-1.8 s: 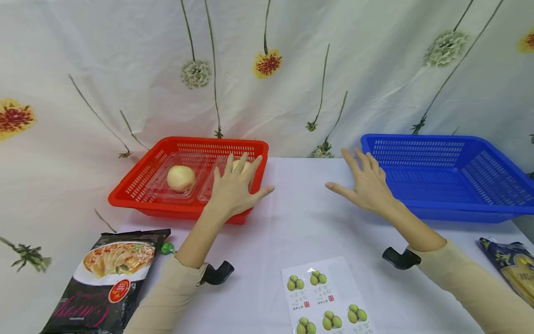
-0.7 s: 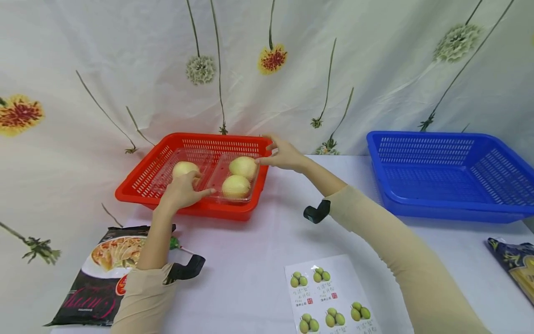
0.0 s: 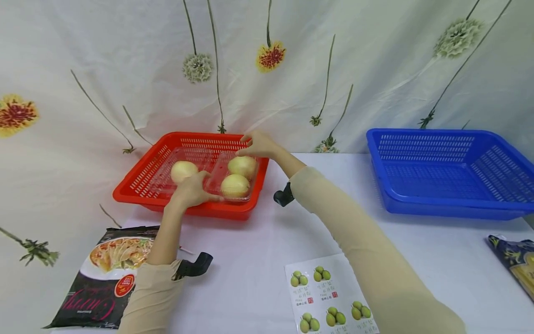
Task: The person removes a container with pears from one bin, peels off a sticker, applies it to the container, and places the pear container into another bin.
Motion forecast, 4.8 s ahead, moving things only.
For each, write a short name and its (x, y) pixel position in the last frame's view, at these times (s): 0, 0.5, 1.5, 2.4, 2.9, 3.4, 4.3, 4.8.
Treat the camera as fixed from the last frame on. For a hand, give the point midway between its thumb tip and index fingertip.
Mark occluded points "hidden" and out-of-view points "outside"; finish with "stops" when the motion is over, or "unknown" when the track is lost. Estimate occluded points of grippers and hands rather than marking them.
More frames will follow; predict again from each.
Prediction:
clear plastic container with two pears: (236, 176) (236, 177) (234, 176) (225, 175) (223, 163) (227, 155) (268, 150) (289, 155)
left hand: (207, 186) (213, 182) (210, 183) (201, 178) (196, 172) (198, 160) (240, 157) (260, 161)
right hand: (229, 148) (220, 151) (224, 156) (220, 171) (220, 162) (229, 150) (273, 149) (295, 153)

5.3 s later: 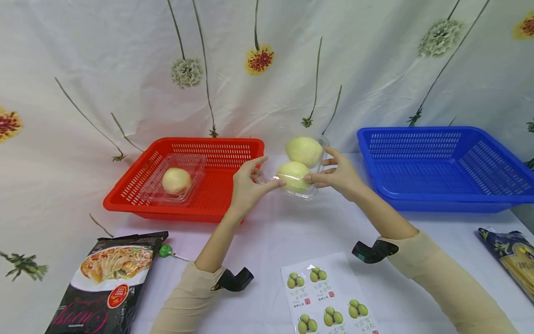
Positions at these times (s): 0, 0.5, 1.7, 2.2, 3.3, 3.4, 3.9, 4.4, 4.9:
clear plastic container with two pears: (298, 163) (308, 174) (309, 189) (309, 190) (306, 191) (306, 191) (306, 189) (309, 187) (309, 192)
left hand: (266, 169) (278, 179) (280, 192) (274, 195) (282, 208) (282, 207) (274, 200) (272, 194) (271, 196)
right hand: (306, 162) (317, 170) (316, 187) (318, 182) (316, 167) (318, 168) (326, 174) (331, 185) (330, 193)

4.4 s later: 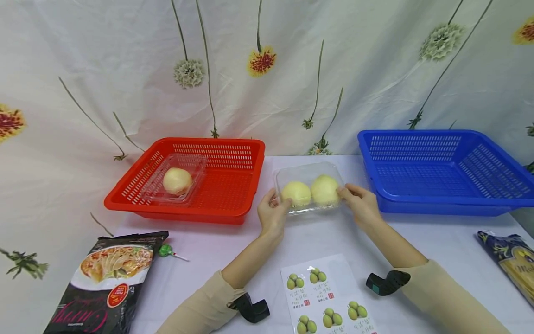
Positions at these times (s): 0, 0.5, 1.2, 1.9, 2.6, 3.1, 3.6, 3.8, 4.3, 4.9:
sheet of pear stickers: (327, 299) (327, 299) (327, 299) (327, 299) (327, 299) (327, 300) (327, 298) (326, 296) (324, 290) (320, 286)
pear label sticker: (320, 283) (320, 283) (320, 283) (320, 283) (320, 283) (320, 283) (322, 282) (322, 278) (320, 268) (316, 263)
left hand: (272, 194) (272, 197) (274, 202) (289, 256) (289, 278) (289, 276) (293, 270) (299, 265) (298, 253) (296, 248)
right hand: (332, 186) (331, 194) (332, 198) (323, 230) (305, 267) (303, 269) (305, 261) (308, 256) (304, 250) (306, 250)

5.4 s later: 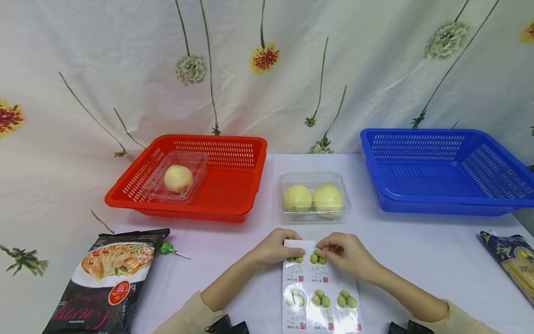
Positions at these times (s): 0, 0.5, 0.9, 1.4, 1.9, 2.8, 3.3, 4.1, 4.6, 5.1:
sheet of pear stickers: (320, 289) (320, 288) (321, 288) (316, 286) (313, 284) (307, 281) (309, 290) stops
pear label sticker: (319, 266) (318, 267) (317, 267) (314, 268) (310, 269) (309, 273) (324, 255) (321, 190) (316, 184) (314, 185)
left hand: (293, 252) (291, 252) (289, 252) (289, 252) (289, 251) (288, 251) (284, 247) (300, 185) (301, 187) (301, 193)
right hand: (308, 252) (308, 256) (307, 259) (306, 264) (307, 271) (307, 276) (317, 245) (314, 183) (306, 177) (305, 178)

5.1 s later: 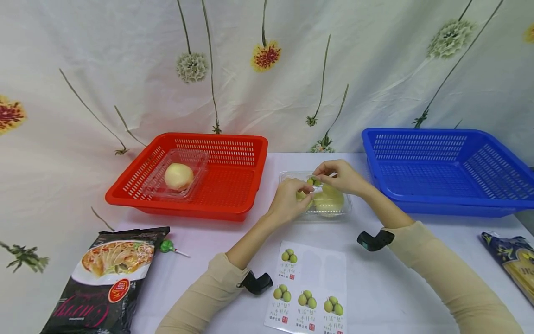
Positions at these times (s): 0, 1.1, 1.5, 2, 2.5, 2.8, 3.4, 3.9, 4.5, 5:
left hand: (302, 193) (309, 202) (310, 204) (310, 204) (310, 206) (309, 207) (309, 204) (287, 179) (279, 168) (281, 171)
right hand: (306, 178) (305, 179) (303, 177) (302, 175) (302, 175) (302, 173) (305, 169) (323, 180) (338, 207) (319, 224)

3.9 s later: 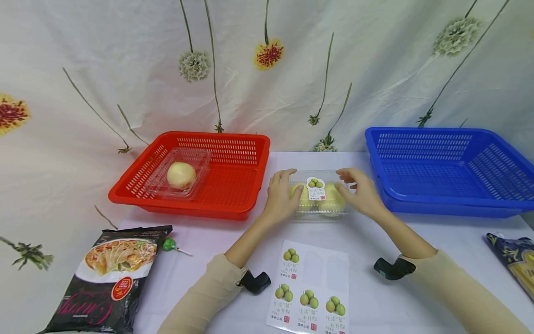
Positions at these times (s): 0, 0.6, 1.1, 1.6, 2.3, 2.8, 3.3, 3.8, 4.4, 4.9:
clear plastic container with two pears: (316, 194) (316, 194) (317, 195) (318, 196) (322, 197) (321, 196) (322, 189) (334, 176) (369, 156) (396, 146)
pear label sticker: (316, 189) (316, 189) (316, 189) (319, 191) (326, 189) (325, 187) (326, 181) (339, 166) (373, 143) (402, 130)
left hand: (289, 179) (281, 167) (283, 171) (279, 178) (289, 195) (289, 196) (289, 190) (299, 177) (335, 157) (361, 145)
right hand: (326, 180) (340, 207) (321, 224) (322, 215) (334, 196) (332, 192) (329, 185) (348, 169) (383, 150) (409, 137)

